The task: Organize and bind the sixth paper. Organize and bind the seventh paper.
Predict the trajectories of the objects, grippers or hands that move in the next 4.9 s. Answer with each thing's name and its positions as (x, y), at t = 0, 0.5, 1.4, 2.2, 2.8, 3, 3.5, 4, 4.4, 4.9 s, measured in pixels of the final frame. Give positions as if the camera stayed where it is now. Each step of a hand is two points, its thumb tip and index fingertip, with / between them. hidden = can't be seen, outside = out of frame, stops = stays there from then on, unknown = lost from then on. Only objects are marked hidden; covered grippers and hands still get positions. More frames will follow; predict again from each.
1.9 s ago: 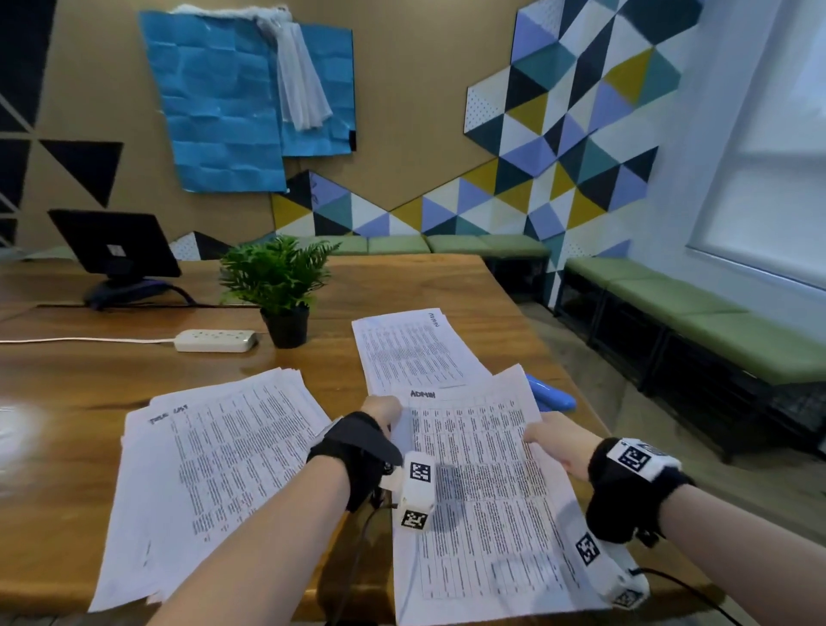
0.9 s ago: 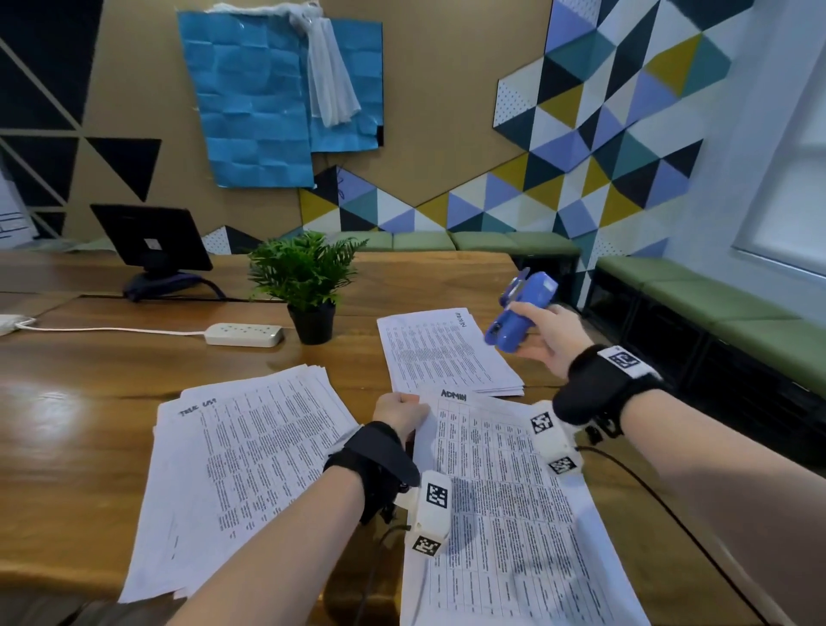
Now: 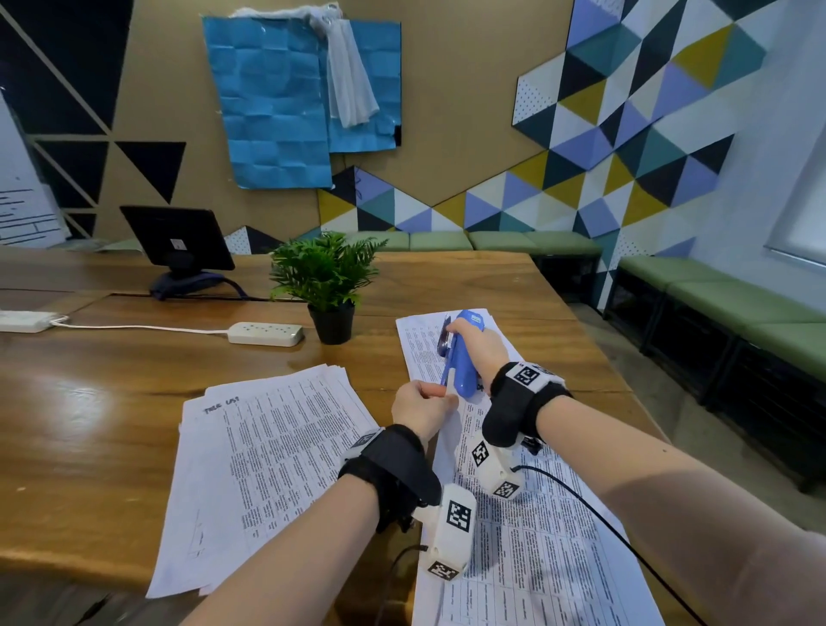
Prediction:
blue stapler: (463, 351) (464, 345) (463, 336) (585, 372) (630, 452) stops
printed sheets headed ADMIN: (523, 514) (530, 520) (534, 517) (506, 485) (488, 391) (480, 373) (464, 343) (468, 356) stops
printed sheets headed TASK LIST: (271, 458) (271, 458) (271, 458) (271, 458) (271, 458) (271, 458) (271, 458) (271, 458) (279, 473) (318, 516)
left hand: (452, 396)/(445, 393) (455, 395)/(450, 392) (483, 376)/(465, 382) (434, 401)/(423, 378) (422, 334)/(420, 322) (413, 322)/(408, 322) (401, 361)/(394, 357) (337, 368)/(338, 370) (272, 431)/(231, 411) (285, 399)/(281, 392)
right hand: (441, 324)/(446, 341) (436, 302)/(448, 338) (440, 298)/(459, 330) (553, 346)/(574, 355) (543, 385)/(540, 386) (545, 421)/(535, 400) (526, 367)/(517, 360) (492, 370)/(498, 354) (374, 476)/(395, 437) (443, 495)/(443, 484)

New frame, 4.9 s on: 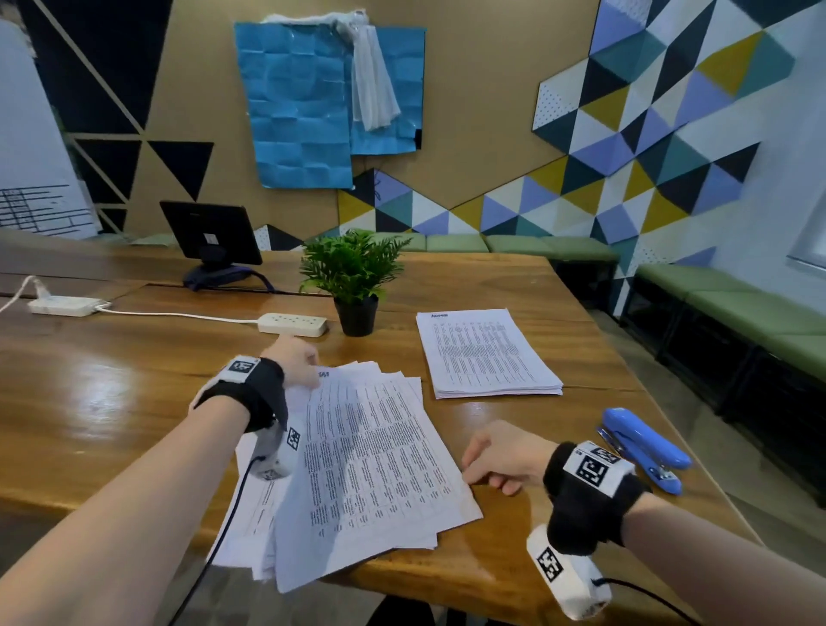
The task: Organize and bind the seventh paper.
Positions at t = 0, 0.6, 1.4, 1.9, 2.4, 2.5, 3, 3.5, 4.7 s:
blue stapler: (643, 448) (643, 448) (641, 444) (605, 419) (570, 444) (571, 444) (574, 443) (572, 440) (567, 434)
printed sheets headed TASK LIST: (368, 467) (397, 439) (567, 508) (571, 518) (577, 532) (577, 532) (579, 529) (585, 527) (591, 529)
left hand: (318, 382)/(314, 375) (380, 309)/(372, 309) (467, 433)/(449, 423) (506, 435)/(500, 408) (509, 449)/(512, 415) (520, 433)/(510, 419) (516, 425)/(504, 423) (527, 453)/(520, 410) (527, 456)/(522, 411)
right hand: (464, 476)/(464, 466) (459, 381)/(446, 370) (611, 431)/(637, 410) (592, 416)/(609, 407) (559, 446)/(567, 422) (558, 445)/(567, 423) (569, 447)/(571, 421) (565, 443)/(569, 419) (564, 440)/(563, 416)

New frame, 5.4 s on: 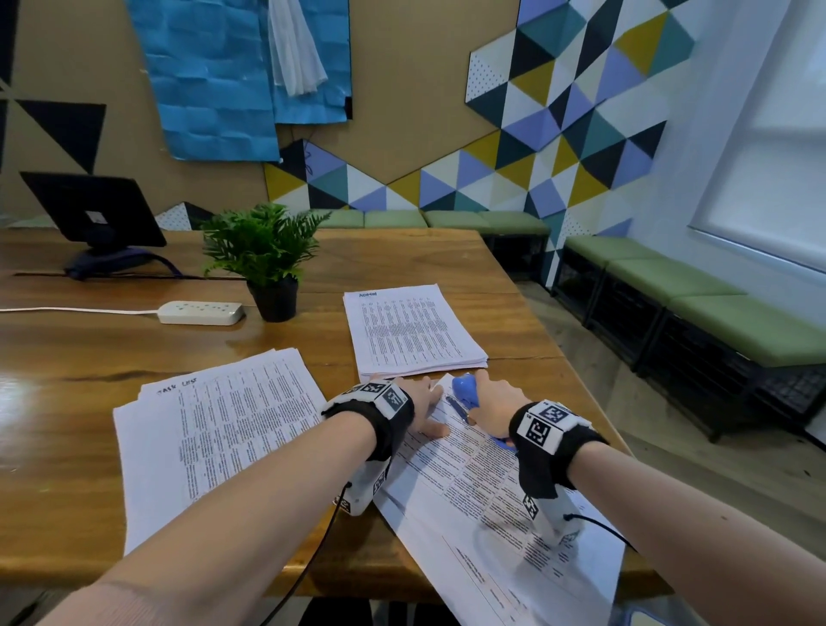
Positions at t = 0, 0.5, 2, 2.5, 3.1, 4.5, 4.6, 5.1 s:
blue stapler: (475, 403) (458, 388) (478, 378) (514, 401) (539, 389) hidden hidden hidden
printed sheets headed TASK LIST: (494, 497) (490, 498) (524, 518) stops
left hand: (449, 429)/(433, 389) (448, 424)/(434, 383) (467, 400)/(470, 392) (453, 378)/(455, 378) (463, 450)/(472, 447) unknown
right hand: (476, 409)/(480, 385) (463, 401)/(470, 376) (482, 395)/(480, 363) (507, 415)/(507, 385) (537, 393)/(548, 376) unknown

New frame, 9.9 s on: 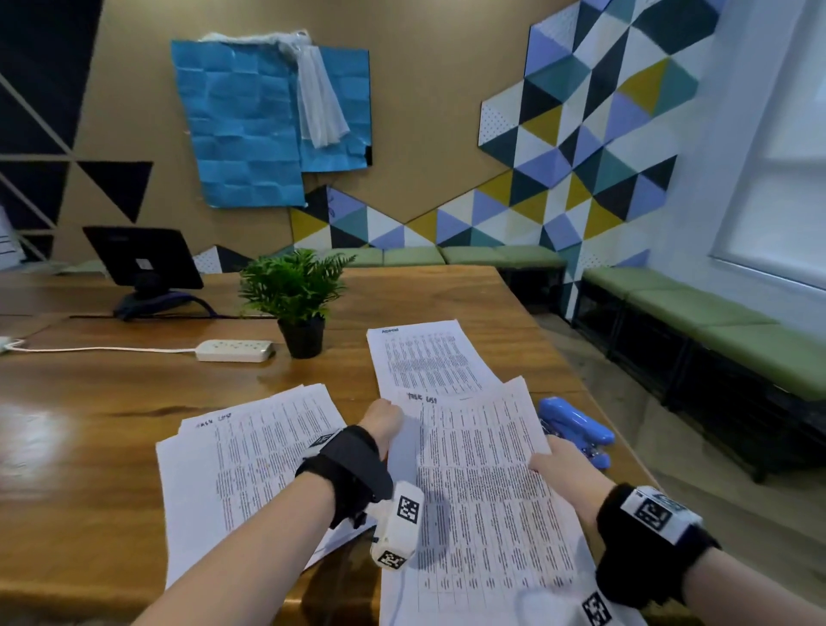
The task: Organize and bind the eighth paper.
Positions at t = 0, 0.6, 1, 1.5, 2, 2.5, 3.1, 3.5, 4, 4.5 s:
blue stapler: (576, 430) (559, 423) (496, 316) (426, 338) (440, 339) (420, 336) (412, 334) (409, 326) (408, 337) (539, 393)
printed sheets headed TASK LIST: (484, 503) (481, 502) (476, 494) (471, 495) (466, 490) (470, 493) (478, 499) (481, 489) (481, 494) (448, 441)
left hand: (396, 418)/(403, 421) (390, 413)/(394, 402) (391, 404)/(405, 402) (393, 389)/(398, 388) (392, 383)/(394, 371) (392, 382)/(395, 371) (402, 385)/(405, 373) (426, 366)/(414, 363) (428, 399)/(407, 370) (385, 391)/(382, 373)
right hand: (523, 460)/(513, 458) (563, 419)/(580, 411) (490, 309)/(494, 312) (414, 324)/(435, 326) (432, 323)/(447, 318) (414, 318)/(419, 316) (396, 304)/(400, 343) (393, 295)/(406, 328) (387, 302)/(400, 334) (507, 366)/(528, 380)

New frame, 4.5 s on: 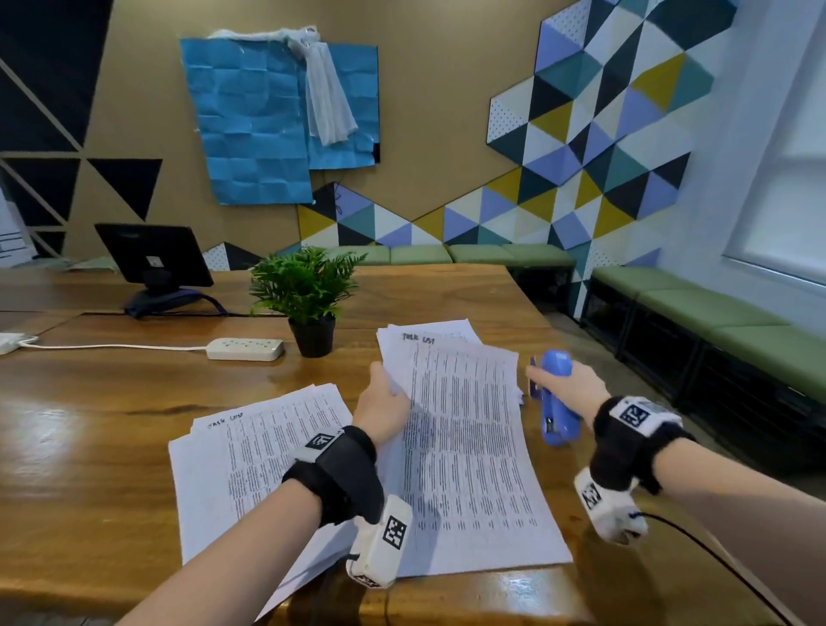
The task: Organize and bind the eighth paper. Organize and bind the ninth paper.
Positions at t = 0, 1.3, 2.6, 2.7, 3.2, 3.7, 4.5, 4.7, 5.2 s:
blue stapler: (556, 396) (556, 453) (556, 453) (559, 454) (605, 396) (507, 472) (488, 460) stops
printed sheets headed TASK LIST: (465, 445) (436, 341) (431, 359) stops
printed sheets headed TASK LIST: (258, 467) (258, 467) (354, 487) (355, 491) (479, 536) (488, 556) (496, 560) stops
left hand: (399, 392)/(396, 374) (324, 383)/(326, 387) (348, 360)/(346, 358) (365, 347)/(360, 346) (444, 405)/(438, 404) (392, 444)/(393, 436) (436, 448)/(441, 434) (442, 445)/(447, 426) (453, 491)/(437, 438)
right hand: (522, 368)/(543, 382) (492, 361)/(488, 359) (530, 426)/(545, 391) (537, 443)/(563, 408) (604, 394)/(614, 386) (494, 478)/(509, 448) (474, 462)/(490, 444) (469, 459)/(487, 440) (476, 456)/(483, 443)

